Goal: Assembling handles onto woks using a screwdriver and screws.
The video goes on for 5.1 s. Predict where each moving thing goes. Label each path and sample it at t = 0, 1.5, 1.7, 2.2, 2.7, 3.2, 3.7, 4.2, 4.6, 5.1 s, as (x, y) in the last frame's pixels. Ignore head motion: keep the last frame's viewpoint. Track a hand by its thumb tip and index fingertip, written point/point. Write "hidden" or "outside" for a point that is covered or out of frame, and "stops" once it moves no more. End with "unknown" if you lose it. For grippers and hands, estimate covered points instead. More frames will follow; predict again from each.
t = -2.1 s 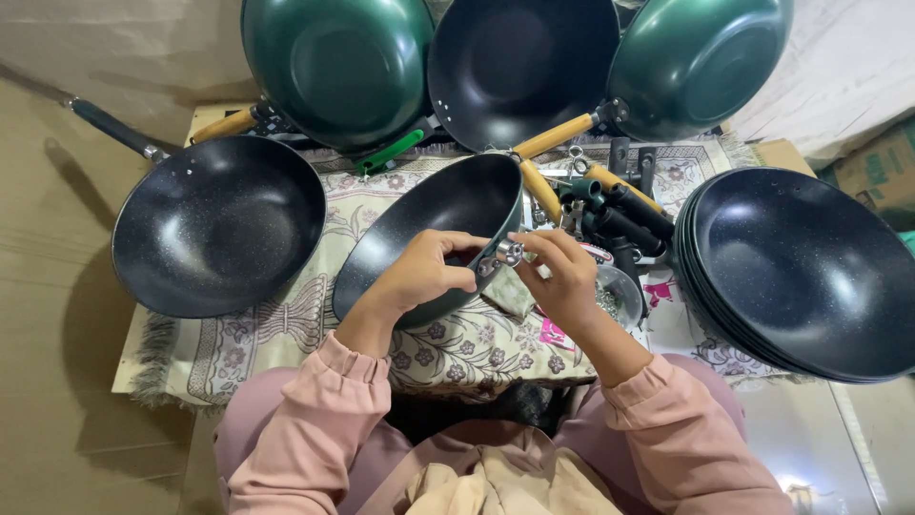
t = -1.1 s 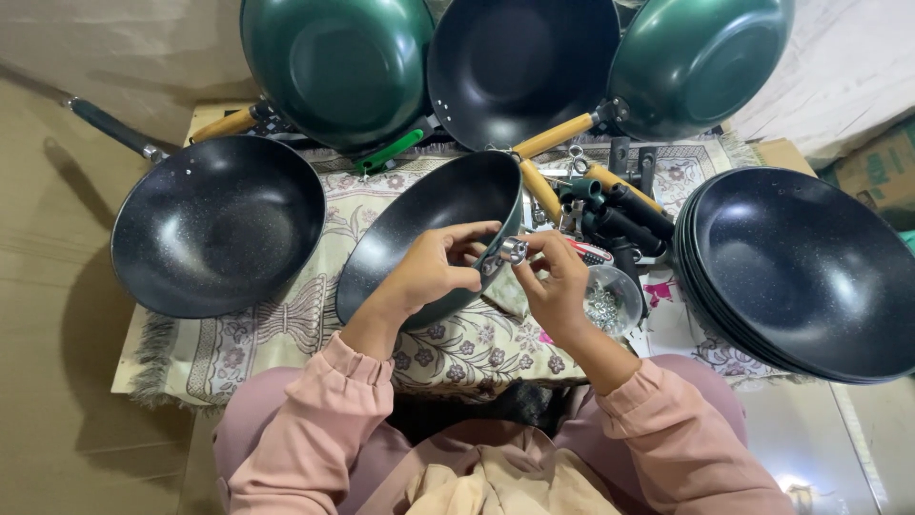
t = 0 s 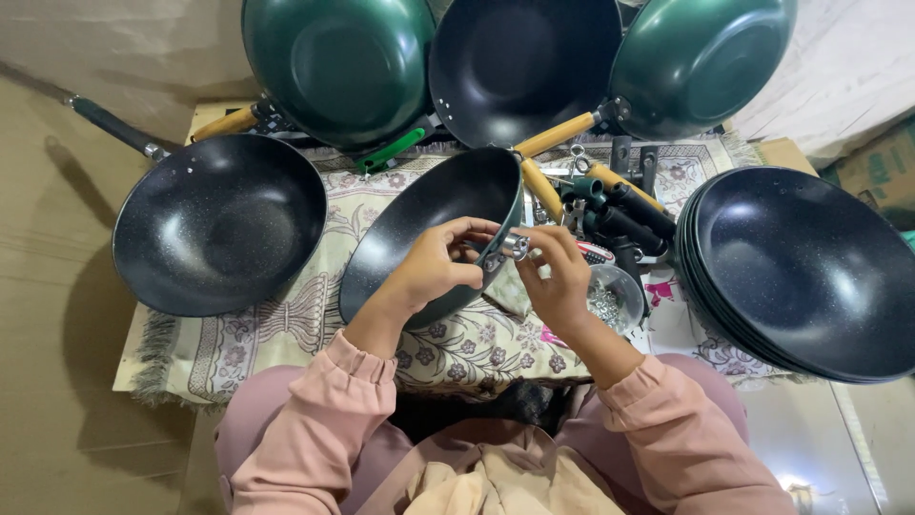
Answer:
green wok with black interior and metal handle socket: (432, 239) (432, 240) (432, 241) (433, 240) (430, 238) (431, 237) (432, 238) (435, 240) (435, 243) (447, 250)
left hand: (480, 282)/(500, 232) (479, 286)/(503, 238) (478, 285)/(501, 233) (480, 284)/(504, 235) (479, 279)/(498, 224) (484, 282)/(502, 229) (485, 284)/(504, 233) (484, 287)/(505, 236) (488, 286)/(509, 237) (513, 305)/(528, 267)
right hand: (515, 243)/(513, 234) (516, 248)/(521, 243) (517, 250)/(517, 240) (520, 245)/(520, 238) (504, 260)/(511, 252) (506, 255)/(516, 256) (510, 260)/(522, 264) (519, 244)/(520, 236) (523, 249)/(524, 242) (535, 244)/(547, 259)

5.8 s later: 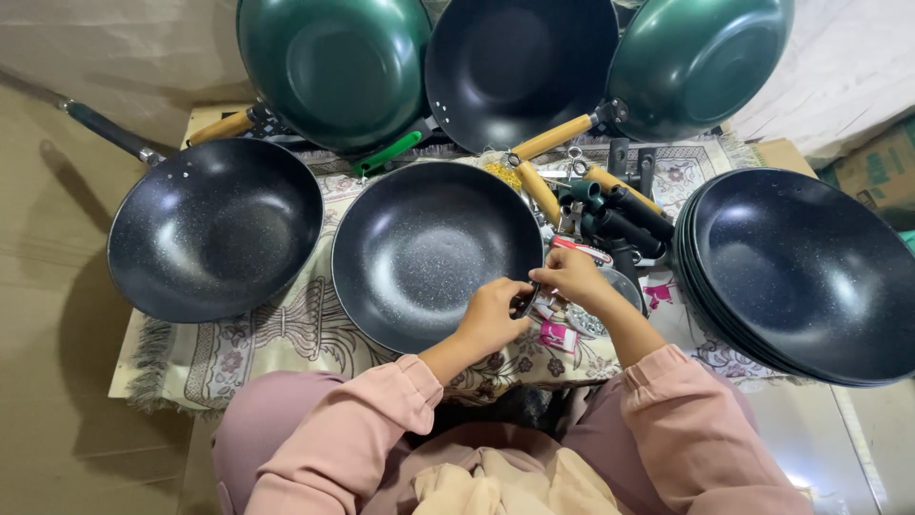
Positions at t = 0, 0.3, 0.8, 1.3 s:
left hand: (523, 322)/(526, 290) (526, 324)/(526, 289) (484, 339)/(492, 326) (515, 314)/(514, 296)
right hand: (534, 280)/(546, 282) (533, 278)/(545, 279) (524, 263)/(545, 260) (522, 290)/(539, 301)

